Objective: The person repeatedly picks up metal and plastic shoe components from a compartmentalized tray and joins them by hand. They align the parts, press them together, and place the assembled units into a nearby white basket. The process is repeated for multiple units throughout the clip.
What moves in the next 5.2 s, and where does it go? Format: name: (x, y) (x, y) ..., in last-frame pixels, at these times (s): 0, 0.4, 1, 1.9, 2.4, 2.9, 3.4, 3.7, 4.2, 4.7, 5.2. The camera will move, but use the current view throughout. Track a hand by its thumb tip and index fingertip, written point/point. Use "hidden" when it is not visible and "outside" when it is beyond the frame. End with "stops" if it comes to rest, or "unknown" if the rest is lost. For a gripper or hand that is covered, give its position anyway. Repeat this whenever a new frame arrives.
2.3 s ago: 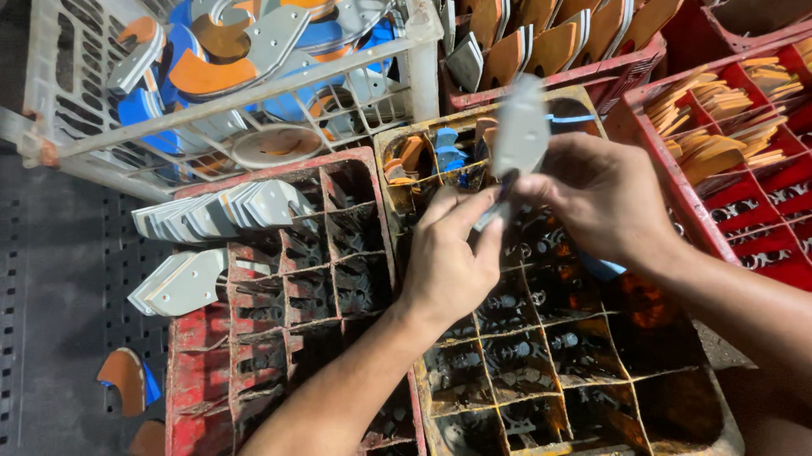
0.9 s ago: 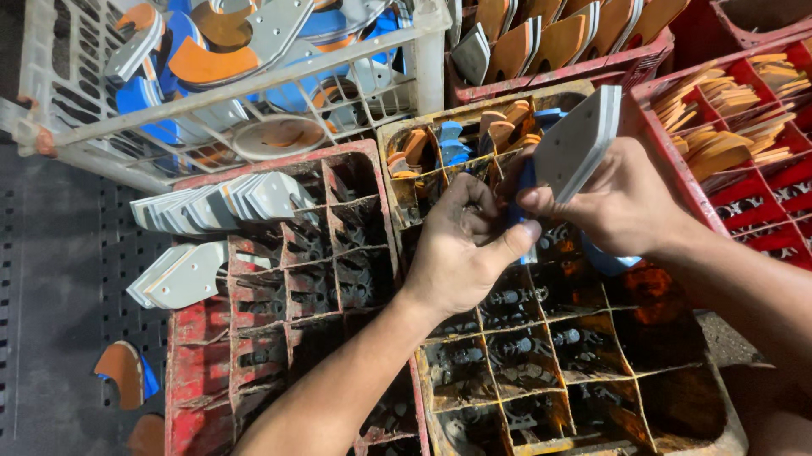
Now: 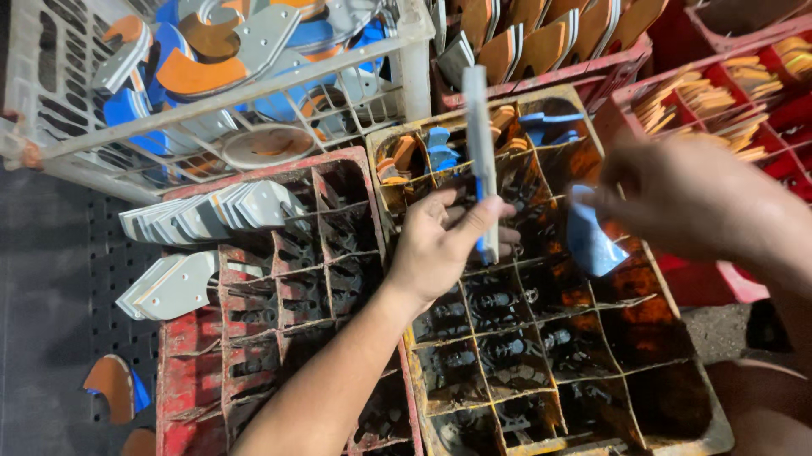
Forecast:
grey hook-shaped layered plate: (480, 158) (477, 160) (479, 161) (488, 159) (490, 160) (484, 156) (482, 152) (485, 152) (495, 171) (501, 150) (509, 141)
curved blue plastic piece: (480, 218) (479, 227) (482, 239) (487, 229) (488, 229) (485, 232) (484, 230) (485, 230) (485, 253) hidden hidden
curved blue plastic piece: (591, 236) (556, 189) (510, 219) (507, 217) (507, 219) (506, 226) (504, 222) (505, 222) (510, 241) (519, 217) (518, 218)
left hand: (496, 202)/(500, 190) (492, 207)/(502, 191) (494, 208)/(502, 191) (498, 218)/(509, 191) (502, 220)/(514, 198) (501, 219)/(514, 197) (500, 217)/(509, 197) (499, 218)/(513, 200) (508, 239)/(525, 197) (522, 246)/(518, 229) (514, 242)/(519, 215)
right hand: (579, 205)/(616, 199) (545, 200)/(579, 137) (510, 210)/(510, 171) (514, 204)/(509, 167) (515, 207)/(510, 173) (509, 205)/(507, 170) (509, 199)/(508, 169) (508, 203)/(508, 169) (515, 220)/(514, 188) (529, 199)/(528, 189) (540, 171)/(514, 181)

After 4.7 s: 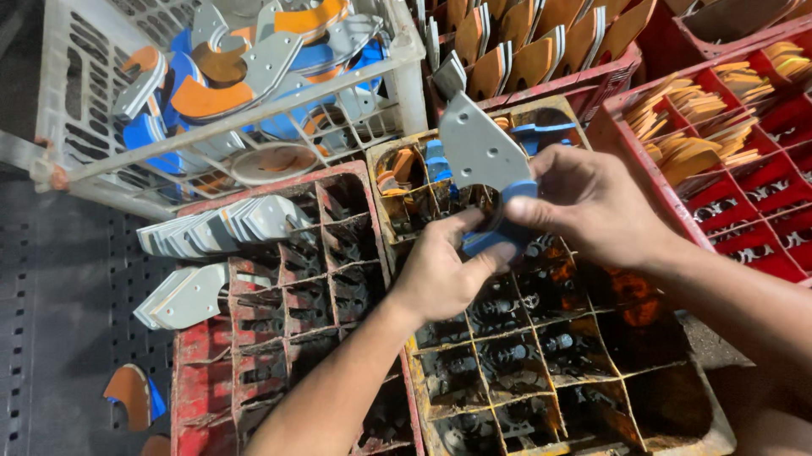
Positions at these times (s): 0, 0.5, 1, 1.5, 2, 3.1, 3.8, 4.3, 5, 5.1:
grey hook-shaped layered plate: (488, 162) (496, 153) (503, 154) (501, 146) (532, 138) (483, 211) (492, 246) (492, 243) (265, 49) (212, 50)
curved blue plastic piece: hidden hidden hidden hidden (484, 222) (471, 277) (463, 286) (461, 284) hidden hidden
curved blue plastic piece: (507, 225) (506, 227) (512, 235) (505, 228) (515, 217) (491, 279) (482, 302) (477, 302) (233, 65) (176, 76)
left hand: (513, 253)/(510, 237) (506, 249)/(510, 224) (512, 264)/(517, 232) (524, 267)/(505, 230) (518, 249)/(496, 243) (464, 213)/(491, 220) (456, 202)/(505, 233) (440, 201)/(486, 223) (451, 185)/(477, 220) (462, 192)/(476, 223)
right hand: (516, 208)/(516, 198) (525, 181)/(502, 191) (538, 197)/(501, 200) (523, 189)/(501, 181) (535, 203)/(512, 174) (510, 141)/(474, 205) (492, 233)/(475, 233) (456, 230)/(462, 218) (321, 19)/(326, 39) (339, 40)/(346, 50)

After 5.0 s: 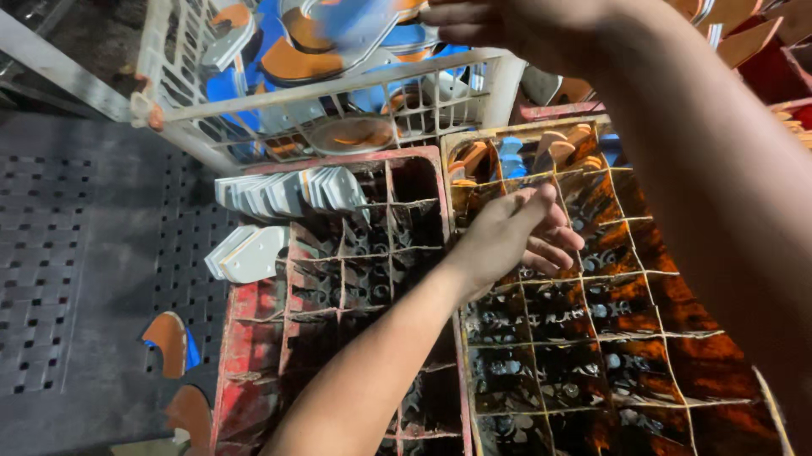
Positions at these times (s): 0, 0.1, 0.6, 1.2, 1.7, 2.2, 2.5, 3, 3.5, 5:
grey hook-shaped layered plate: (378, 8) outside stops
curved blue plastic piece: (345, 19) (286, 21) stops
grey hook-shaped plate with orange middle layer: (255, 255) (255, 255) (255, 255) (255, 255) (243, 246) (214, 249) (412, 347) (650, 198) (713, 182) (634, 198)
curved blue plastic piece: (638, 138) (638, 138) (613, 128) (642, 164) (626, 225) (603, 249) (581, 263) (607, 276) (583, 229) (573, 256)
left hand: (545, 181)/(560, 223) (552, 190)/(557, 225) (580, 210)/(569, 230) (252, 267)/(242, 225) (229, 282)/(211, 235) (188, 283)/(148, 277) (350, 361)/(317, 321) (582, 200)/(571, 199) (615, 249)/(586, 221) (594, 257)/(591, 248)
right hand: outside/(450, 5) (461, 9)/(460, 22) (613, 135)/(616, 113) (626, 197)/(644, 183) (618, 255)/(620, 213) (619, 249)/(588, 211) (604, 303)/(584, 264) (654, 243)/(621, 221) (669, 239)/(609, 188) (594, 240)/(596, 225)

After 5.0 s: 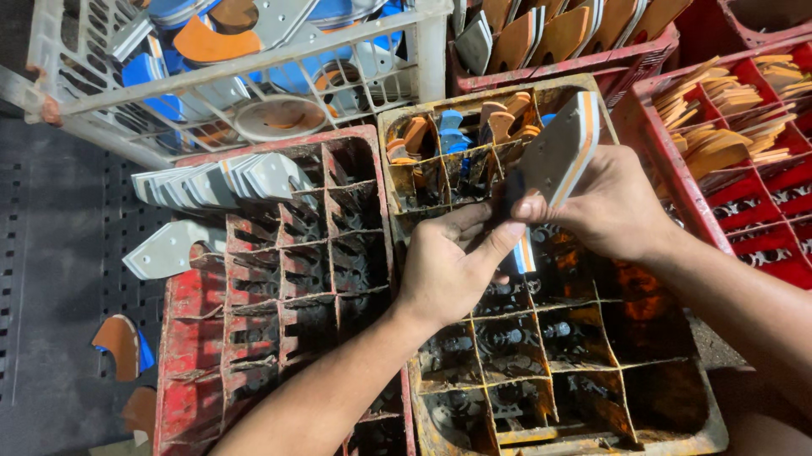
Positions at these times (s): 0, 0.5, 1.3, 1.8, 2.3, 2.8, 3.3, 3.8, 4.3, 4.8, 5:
grey hook-shaped plate with orange middle layer: (556, 165) (548, 159) (560, 182) (603, 146) (651, 188) (621, 153) (646, 180) (604, 150) (621, 164) (476, 170) (491, 172)
curved blue plastic piece: (513, 228) (513, 229) (521, 232) (529, 229) (547, 250) (538, 228) (551, 241) (540, 228) (534, 240) (490, 227) (498, 236)
left hand: (516, 226)/(519, 218) (516, 224)/(515, 220) (526, 237)/(521, 248) (526, 234)/(536, 232) (530, 263)/(568, 262) (542, 253)/(557, 251) (540, 259)/(572, 264) (547, 254)/(550, 248) (523, 247)/(562, 266) (500, 200)/(518, 190) (502, 201)/(521, 190)
right hand: (521, 210)/(524, 194) (518, 207)/(517, 186) (522, 219)/(526, 202) (544, 203)/(552, 179) (593, 234)/(544, 196) (564, 224)/(529, 176) (577, 230)/(543, 198) (566, 186)/(531, 176) (562, 218)/(537, 179) (654, 93)/(648, 83) (604, 113)/(599, 100)

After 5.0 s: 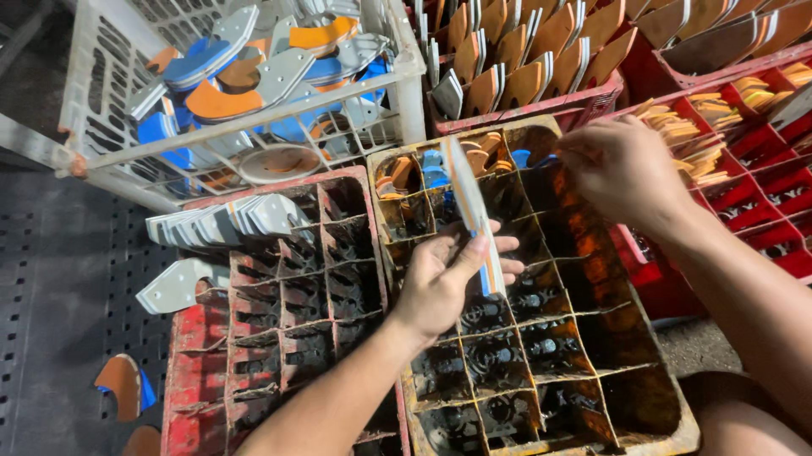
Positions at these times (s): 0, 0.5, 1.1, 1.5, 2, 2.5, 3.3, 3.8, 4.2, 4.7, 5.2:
grey hook-shaped plate with orange middle layer: (471, 209) (455, 208) (473, 224) (494, 227) (502, 230) (501, 219) (501, 225) (524, 203) (530, 196) (544, 206) (529, 201)
curved blue plastic piece: (481, 266) (473, 262) (487, 295) (499, 298) (502, 301) (504, 293) (501, 302) (499, 269) hidden hidden hidden
curved blue plastic piece: (547, 160) (545, 198) (542, 245) (527, 273) (523, 278) (523, 273) (523, 282) (530, 266) (532, 280) stops
left hand: (481, 235)/(499, 224) (469, 228)/(490, 219) (493, 259)/(516, 259) (504, 264)/(522, 251) (513, 272)/(526, 251) (520, 277)/(534, 261) (521, 285)/(536, 259) (539, 298)/(524, 275) (532, 308)/(536, 302) (556, 344)/(542, 298) (556, 331)/(527, 295)
right hand: (566, 155)/(561, 143) (530, 147)/(524, 139) (546, 235)/(552, 216) (529, 263)/(523, 231) (526, 262)/(519, 235) (525, 254)/(518, 231) (530, 259)/(516, 227) (551, 252)/(552, 237) (552, 258)/(550, 241) (564, 249)/(583, 249) (553, 262)/(565, 245)

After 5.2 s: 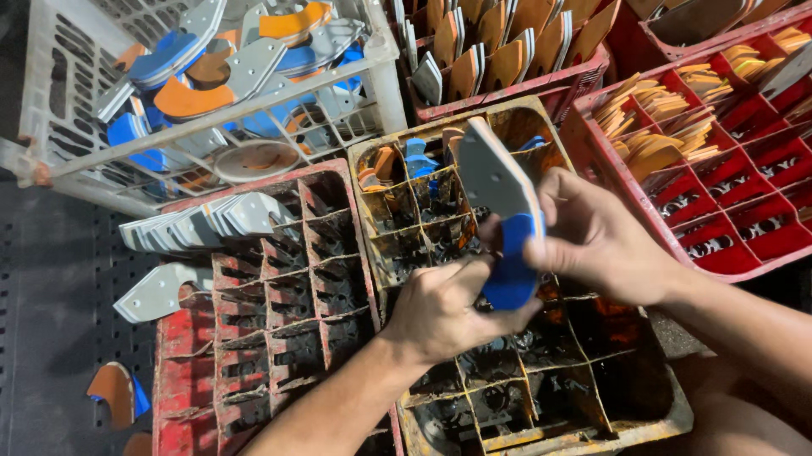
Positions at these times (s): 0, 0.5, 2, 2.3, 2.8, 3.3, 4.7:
grey hook-shaped plate with orange middle layer: (501, 184) (516, 186) (455, 208) (462, 236) (474, 243) (506, 186) (504, 184)
curved blue plastic piece: hidden (483, 262) (480, 285) (478, 308) hidden hidden hidden
curved blue plastic piece: (513, 263) (513, 253) (495, 253) (502, 278) (506, 297) (524, 256) (474, 358)
left hand: (534, 313)/(506, 279) (514, 289)/(494, 298) (494, 269)/(505, 245) (503, 291)/(517, 256) (509, 308)/(518, 267) (521, 296)/(515, 284) (514, 303)/(520, 289)
right hand: (528, 244)/(540, 226) (525, 238)/(504, 203) (506, 318)/(490, 227) (515, 275)/(481, 229) (511, 262)/(505, 257) (530, 227)/(537, 225) (442, 306)/(485, 298)

